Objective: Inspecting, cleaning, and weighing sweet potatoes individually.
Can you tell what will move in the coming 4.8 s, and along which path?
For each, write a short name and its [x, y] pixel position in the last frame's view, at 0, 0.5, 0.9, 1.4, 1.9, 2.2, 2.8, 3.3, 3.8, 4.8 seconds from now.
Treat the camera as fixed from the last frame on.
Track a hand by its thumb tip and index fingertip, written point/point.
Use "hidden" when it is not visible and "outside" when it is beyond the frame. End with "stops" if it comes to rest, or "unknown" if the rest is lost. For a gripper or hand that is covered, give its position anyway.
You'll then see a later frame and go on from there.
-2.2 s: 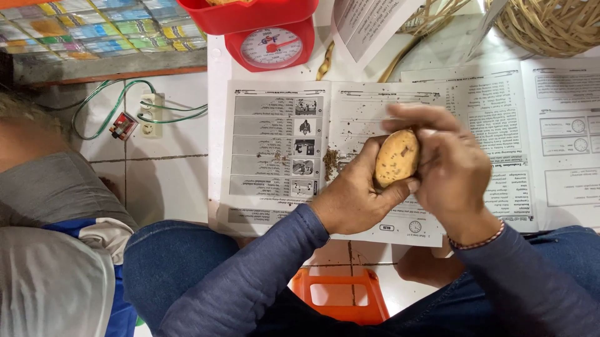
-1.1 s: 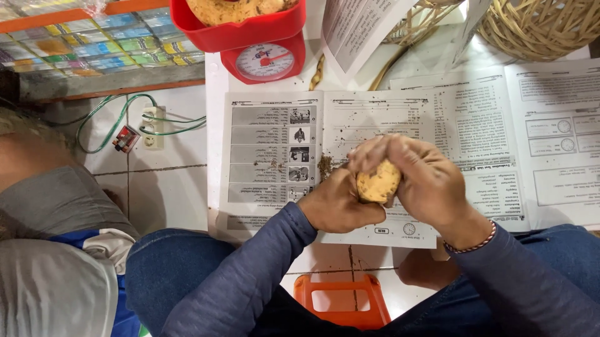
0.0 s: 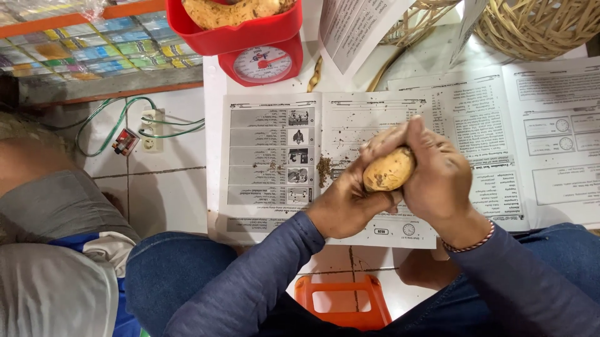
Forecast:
curved orange sweet potato: [389, 169] [382, 166] [383, 168] [382, 165] [379, 167] [383, 168] [368, 135] [356, 130] [383, 150] [381, 158]
left hand: [396, 200]/[401, 155] [389, 184]/[391, 153] [393, 191]/[392, 149] [392, 193]/[396, 152] [389, 194]/[392, 190] [390, 190]/[399, 187] [376, 149]/[355, 117] [366, 138]/[366, 105] [392, 187]/[386, 142] [391, 195]/[392, 154]
right hand: [397, 139]/[370, 142] [402, 152]/[373, 149] [410, 146]/[373, 148] [415, 156]/[375, 147] [389, 148]/[373, 140] [402, 128]/[374, 137] [420, 125]/[402, 106] [401, 145]/[401, 150] [379, 169]/[376, 116] [405, 181]/[370, 116]

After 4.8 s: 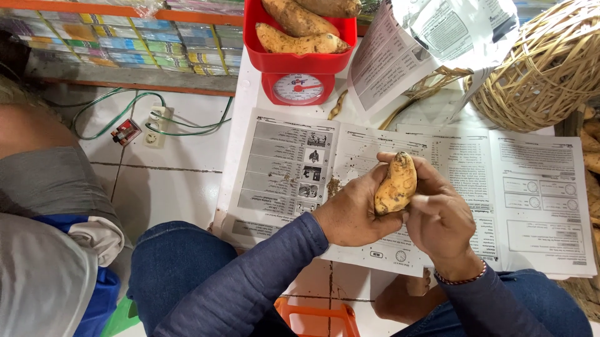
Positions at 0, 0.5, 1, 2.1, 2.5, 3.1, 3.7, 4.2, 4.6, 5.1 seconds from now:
left hand: [401, 217]/[405, 182] [400, 219]/[406, 184] [399, 220]/[407, 188] [400, 217]/[404, 190] [400, 219]/[403, 188] [395, 222]/[397, 192] [398, 220]/[402, 191] [394, 225]/[398, 201] [397, 226]/[403, 203] [393, 215]/[387, 184]
right hand: [417, 206]/[393, 148] [414, 207]/[392, 154] [411, 211]/[394, 160] [410, 212]/[390, 157] [410, 207]/[390, 157] [402, 207]/[387, 161] [406, 213]/[389, 159] [401, 176]/[385, 163] [417, 173]/[395, 163] [397, 209]/[383, 160]

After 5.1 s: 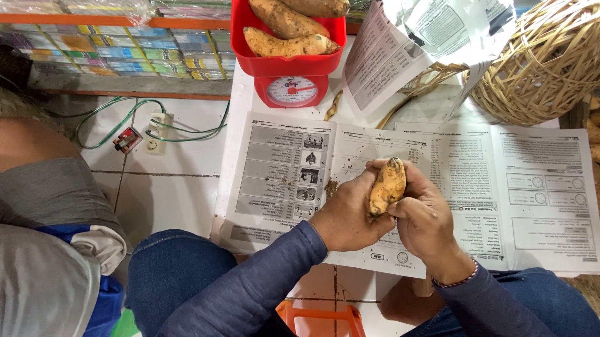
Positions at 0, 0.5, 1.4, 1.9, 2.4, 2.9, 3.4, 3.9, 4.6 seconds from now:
left hand: [391, 216]/[384, 184] [392, 222]/[387, 193] [401, 214]/[398, 190] [395, 212]/[399, 183] [393, 212]/[396, 184] [398, 215]/[396, 192] [404, 214]/[404, 196] [400, 222]/[398, 199] [400, 224]/[394, 201]
right hand: [394, 210]/[379, 160] [391, 195]/[381, 167] [397, 205]/[383, 157] [399, 210]/[380, 163] [399, 200]/[382, 161] [415, 183]/[401, 157] [402, 213]/[377, 169] [403, 203]/[377, 174] [390, 179]/[378, 170]

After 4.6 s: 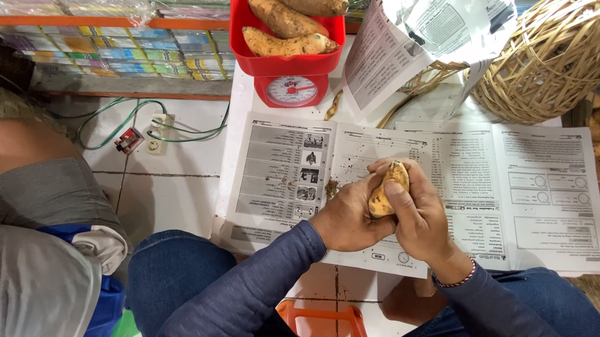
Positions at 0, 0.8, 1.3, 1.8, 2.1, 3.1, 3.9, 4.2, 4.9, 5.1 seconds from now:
curved orange sweet potato: [388, 190] [386, 186] [389, 192] [389, 194] [390, 196] [386, 192] [390, 199] [386, 197] [387, 196] [390, 205]
left hand: [400, 223]/[395, 201] [399, 209]/[390, 184] [402, 210]/[394, 185] [400, 214]/[394, 189] [402, 214]/[399, 188] [392, 218]/[389, 189] [390, 227]/[411, 169] [389, 225]/[383, 217] [389, 227]/[386, 214] [391, 232]/[394, 212]
right hand: [390, 179]/[378, 169] [395, 202]/[383, 163] [401, 201]/[377, 174] [397, 207]/[381, 180] [405, 200]/[381, 180] [402, 208]/[375, 167] [429, 156]/[377, 169] [388, 185]/[375, 188] [392, 203]/[374, 190] [406, 177]/[376, 200]

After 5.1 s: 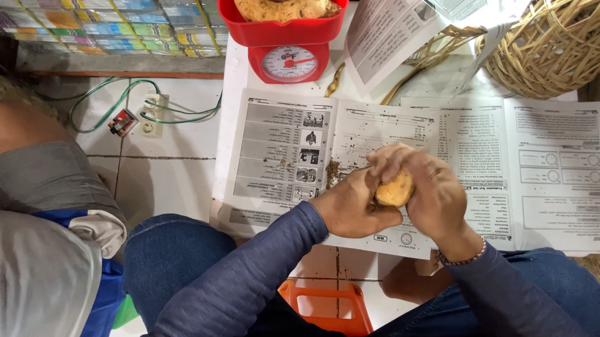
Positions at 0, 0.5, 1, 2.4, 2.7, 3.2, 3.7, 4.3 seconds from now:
curved orange sweet potato: [395, 186] [389, 160] [388, 166] [390, 173] [393, 174] [392, 174] [391, 179] [389, 183]
left hand: [395, 214]/[398, 193] [407, 190]/[394, 161] [402, 191]/[389, 168] [399, 194]/[395, 156] [403, 196]/[387, 176] [400, 194]/[389, 169] [394, 204]/[400, 178] [390, 211]/[384, 196]
right hand: [412, 155]/[380, 181] [399, 158]/[400, 134] [408, 152]/[381, 140] [409, 174]/[381, 151] [421, 158]/[391, 151] [419, 156]/[390, 146] [423, 170]/[393, 154] [421, 186]/[388, 167]

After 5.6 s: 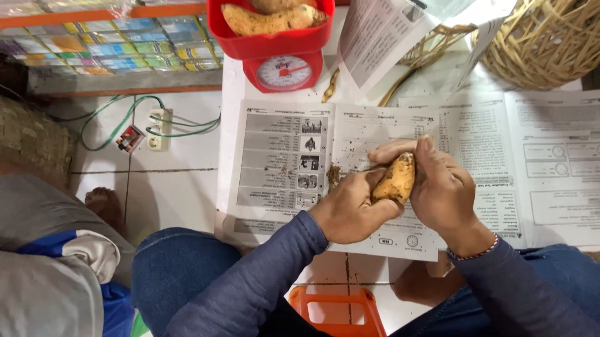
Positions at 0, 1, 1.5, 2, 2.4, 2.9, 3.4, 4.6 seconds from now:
curved orange sweet potato: [396, 180] [392, 176] [392, 178] [391, 174] [388, 176] [394, 177] [386, 168] [393, 180]
left hand: [397, 207]/[388, 203] [394, 202]/[394, 173] [396, 204]/[394, 177] [391, 202]/[393, 179] [400, 203]/[389, 170] [402, 210]/[399, 183] [401, 198]/[390, 152] [404, 202]/[388, 171]
right hand: [427, 136]/[379, 159] [412, 174]/[383, 149] [411, 167]/[383, 151] [406, 174]/[380, 146] [393, 159]/[375, 150] [390, 161]/[381, 149] [419, 151]/[419, 151] [415, 162]/[379, 148]

